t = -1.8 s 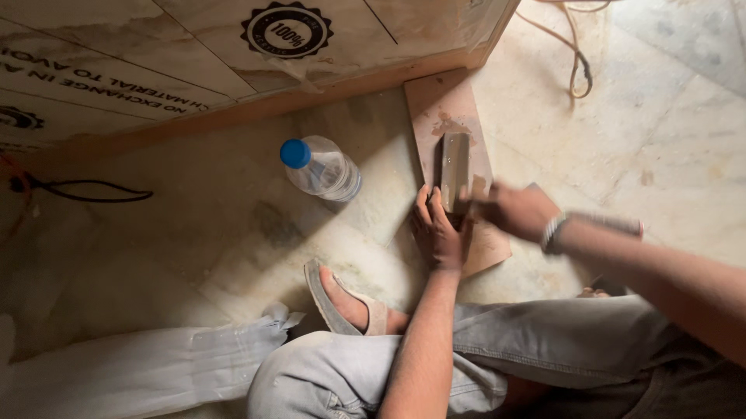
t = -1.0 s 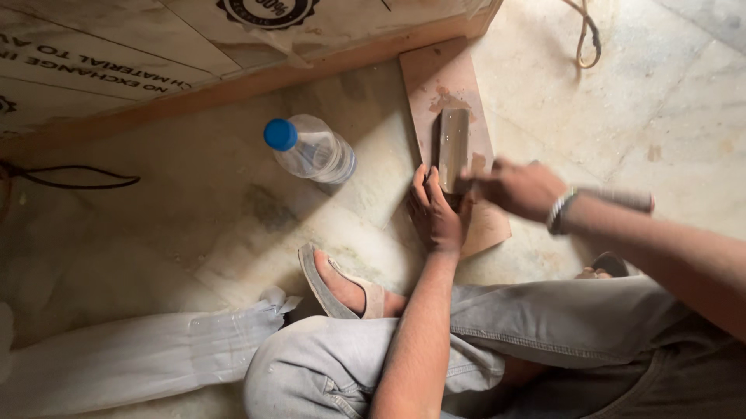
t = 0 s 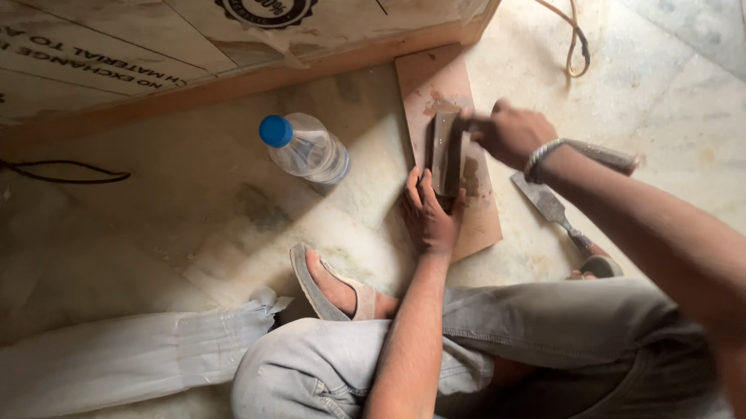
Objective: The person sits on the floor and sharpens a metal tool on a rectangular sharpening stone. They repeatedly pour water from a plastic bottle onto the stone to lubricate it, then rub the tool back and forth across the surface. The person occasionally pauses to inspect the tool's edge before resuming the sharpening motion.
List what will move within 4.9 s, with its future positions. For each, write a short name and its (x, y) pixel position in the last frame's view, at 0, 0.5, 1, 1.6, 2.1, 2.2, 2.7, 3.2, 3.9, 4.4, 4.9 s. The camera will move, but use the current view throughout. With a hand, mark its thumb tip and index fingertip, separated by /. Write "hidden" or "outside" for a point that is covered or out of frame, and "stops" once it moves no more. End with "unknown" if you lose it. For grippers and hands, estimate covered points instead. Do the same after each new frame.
wide metal chisel with a dark blade: (545, 142) (546, 185) (547, 196) (544, 140) (547, 175) (546, 198) (545, 164) (536, 140) (540, 182) (537, 135) (543, 149)
right hand: (471, 150)/(461, 136) (471, 178)/(458, 163) (474, 182)/(458, 166) (474, 139)/(463, 126) (469, 168)/(459, 153) (470, 185)/(458, 168) (472, 161)/(459, 144) (467, 147)/(459, 130) (468, 170)/(455, 154) (468, 142)/(457, 128) (465, 156)/(453, 142)

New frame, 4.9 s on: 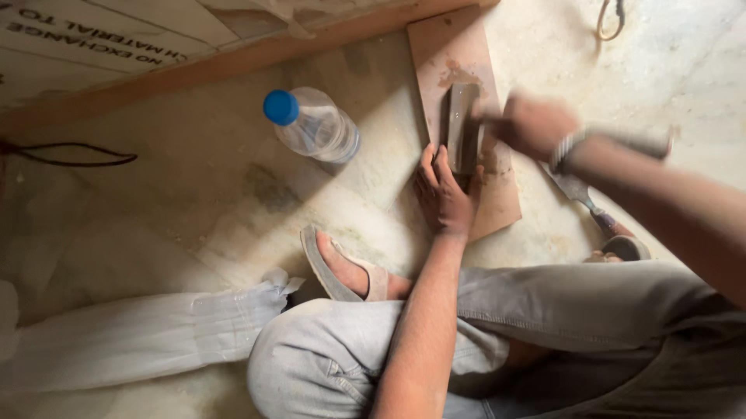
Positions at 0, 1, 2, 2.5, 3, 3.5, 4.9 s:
wide metal chisel with a dark blade: (571, 133) (564, 173) (534, 226) (517, 216) (517, 216) (513, 213) (518, 205)
left hand: (483, 170)/(441, 149) (481, 171)/(440, 152) (448, 177)/(461, 164) (487, 206)/(498, 173) (480, 207)/(490, 155) (479, 198)/(485, 153) (459, 169)/(455, 168)
right hand: (486, 141)/(473, 126) (488, 162)/(473, 146) (536, 164)/(491, 211) (516, 163)/(476, 203) (514, 161)/(480, 209) (511, 159)/(478, 202) (514, 159)/(477, 192)

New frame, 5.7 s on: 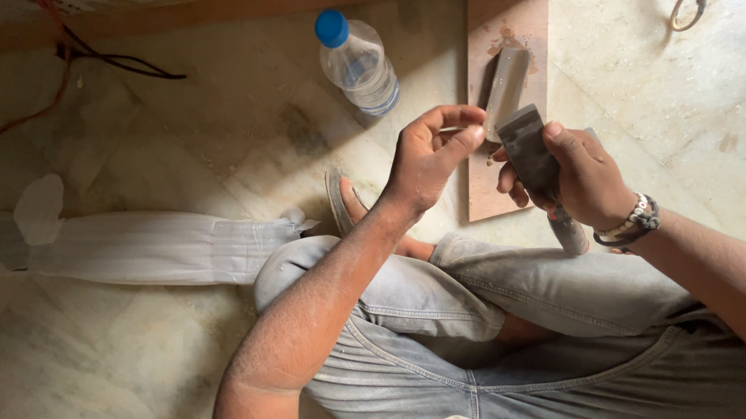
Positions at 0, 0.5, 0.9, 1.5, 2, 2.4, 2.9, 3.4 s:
wide metal chisel with a dark blade: (542, 180) (536, 184) (539, 179) (532, 184) stops
left hand: (478, 132)/(481, 123) (490, 137)/(478, 119) (494, 140)/(505, 115) (507, 155)/(524, 115) (505, 154)/(524, 123) (499, 147)/(522, 117) (498, 147)/(513, 121) (490, 145)/(485, 132)
right hand: (551, 125)/(501, 158) (541, 132)/(496, 164) (557, 122)/(507, 152) (546, 131)/(504, 162) (544, 135)/(501, 163) stops

